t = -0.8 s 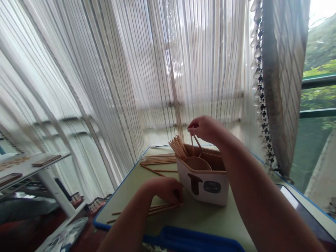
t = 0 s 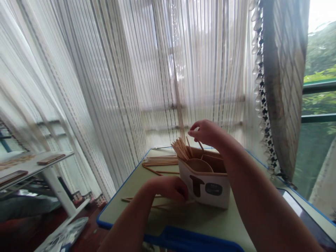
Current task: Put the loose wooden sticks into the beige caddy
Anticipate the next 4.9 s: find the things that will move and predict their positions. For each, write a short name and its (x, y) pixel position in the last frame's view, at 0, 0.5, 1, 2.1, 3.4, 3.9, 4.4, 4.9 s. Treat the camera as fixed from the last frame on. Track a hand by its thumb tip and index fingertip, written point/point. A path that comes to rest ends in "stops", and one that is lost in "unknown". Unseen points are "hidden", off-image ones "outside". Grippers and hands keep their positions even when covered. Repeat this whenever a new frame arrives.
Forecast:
pale wooden stick: (156, 197) (177, 191) (180, 166) (171, 145) (189, 153) hidden hidden hidden
left hand: (184, 207)/(185, 204) (174, 164)/(175, 165) (165, 148)/(165, 148) (158, 147)/(158, 144) (161, 147)/(167, 153) (168, 151)/(169, 153) (168, 158)/(169, 156) (165, 180)/(169, 178)
right hand: (189, 134)/(190, 136) (191, 124)/(193, 129) (188, 125)/(192, 131) (179, 146)/(180, 147) (186, 138)/(185, 139) (186, 136)/(184, 137) (187, 134)/(186, 135) (190, 133)/(190, 134)

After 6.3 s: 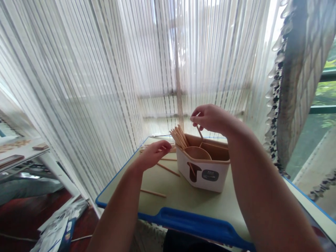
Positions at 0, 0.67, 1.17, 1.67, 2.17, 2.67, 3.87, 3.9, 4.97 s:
pale wooden stick: (160, 148) (169, 142) (179, 128) (185, 133) (191, 137) hidden hidden hidden hidden
pale wooden stick: (143, 191) (143, 191) (143, 191) (143, 191) (143, 191) (145, 192) (174, 150) (174, 151) (190, 119)
left hand: (170, 153)/(172, 150) (172, 145)/(172, 141) (175, 145)/(179, 144) (167, 146)/(166, 147) (162, 192)/(164, 184) (158, 203)/(165, 191) (156, 134)/(154, 133) (156, 134)/(154, 133) (167, 157)/(173, 153)
right hand: (190, 120)/(190, 122) (177, 141)/(173, 142) (189, 110)/(187, 107) unknown

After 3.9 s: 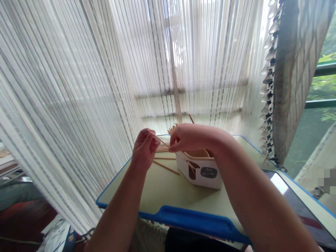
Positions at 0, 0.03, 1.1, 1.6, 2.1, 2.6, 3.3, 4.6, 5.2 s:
pale wooden stick: (171, 149) (172, 151) (186, 118) hidden hidden hidden hidden hidden hidden
brown wooden chopstick: (165, 158) (165, 158) (165, 158) (165, 158) (172, 160) (166, 133) (171, 118) hidden (181, 109)
beige utensil caddy: (201, 163) (201, 163) (201, 163) (201, 163) (201, 163) (201, 163) (201, 163) (202, 162) (187, 152)
left hand: (153, 134)/(151, 133) (153, 134)/(152, 133) (166, 157)/(171, 152) (171, 157)/(176, 154) (171, 159)/(174, 160) (159, 144)/(161, 142) (165, 143)/(166, 139) (189, 160)/(178, 138) (181, 152)/(166, 136)
right hand: (172, 151)/(174, 150) (171, 151)/(173, 151) (183, 123)/(186, 129) (185, 127)/(188, 132) (181, 137)/(185, 139) (182, 127)/(185, 126) (167, 121)/(167, 125) unknown

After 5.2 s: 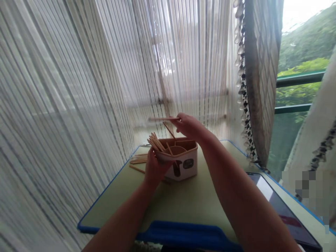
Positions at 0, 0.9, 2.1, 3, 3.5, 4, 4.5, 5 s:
brown wooden chopstick: (167, 120) (190, 101) (171, 132) stops
brown wooden chopstick: hidden hidden hidden hidden (157, 178) (150, 172) (144, 165) (139, 139)
brown wooden chopstick: (143, 172) (143, 172) (143, 172) (143, 172) (143, 172) (143, 172) (137, 175) (139, 181)
left hand: (171, 161)/(156, 145) (171, 161)/(156, 145) (170, 159)/(156, 145) (169, 162)/(158, 145) (151, 163)/(154, 159) unknown
right hand: (170, 119)/(175, 125) (179, 113)/(179, 123) (164, 150)/(170, 152) (165, 135)/(168, 137) (168, 123)/(173, 126) (165, 122)/(173, 130) (167, 121)/(174, 128) (165, 124)/(171, 129)

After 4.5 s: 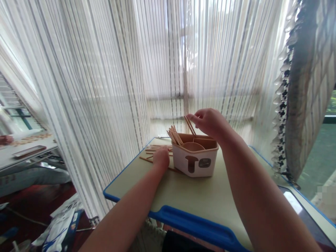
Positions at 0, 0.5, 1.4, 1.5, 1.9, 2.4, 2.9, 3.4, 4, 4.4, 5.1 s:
brown wooden chopstick: (159, 155) (158, 130) (190, 118) (191, 119) (191, 119) (195, 88) (207, 104) (207, 110) (193, 125) (194, 123) (196, 122)
left hand: (167, 151)/(168, 151) (155, 141)/(156, 140) (166, 145)/(167, 143) (167, 145)/(168, 143) (167, 144)/(167, 143) (170, 146)/(167, 139) (172, 148)/(171, 144) (172, 148)/(172, 146) (173, 146)/(171, 144) (171, 146)/(173, 148) (176, 176)/(177, 174)
right hand: (188, 115)/(193, 123) (186, 118)/(191, 124) (206, 92)/(196, 104) (212, 91)/(201, 102) (188, 121)/(188, 117) (201, 105)/(199, 112) (201, 119)/(201, 126) (202, 126)/(204, 130) (196, 120)/(199, 120) (192, 124)/(194, 126) (193, 121)/(196, 122)

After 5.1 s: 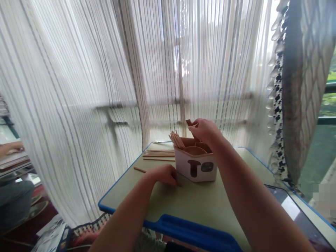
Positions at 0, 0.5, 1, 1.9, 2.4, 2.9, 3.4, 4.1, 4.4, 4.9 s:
brown wooden chopstick: (153, 175) (155, 184) (162, 181) (171, 216) (181, 215) (177, 149) (182, 138) (188, 128) (190, 129) (226, 89)
left hand: (174, 185)/(175, 183) (174, 189)/(183, 183) (188, 185)/(190, 184) (181, 177)/(179, 180) (174, 215)/(179, 213) (174, 154)/(176, 154) (174, 153)/(176, 156) (171, 152)/(172, 158) (166, 150)/(168, 147) (163, 148)/(164, 152)
right hand: (190, 127)/(193, 127) (192, 121)/(193, 125) (193, 119)/(194, 123) (194, 114)/(195, 119) (193, 114)/(194, 116) (184, 137)/(187, 140) (192, 116)/(190, 120) (194, 125)/(190, 113) (194, 128)/(194, 128) (208, 108)/(207, 122)

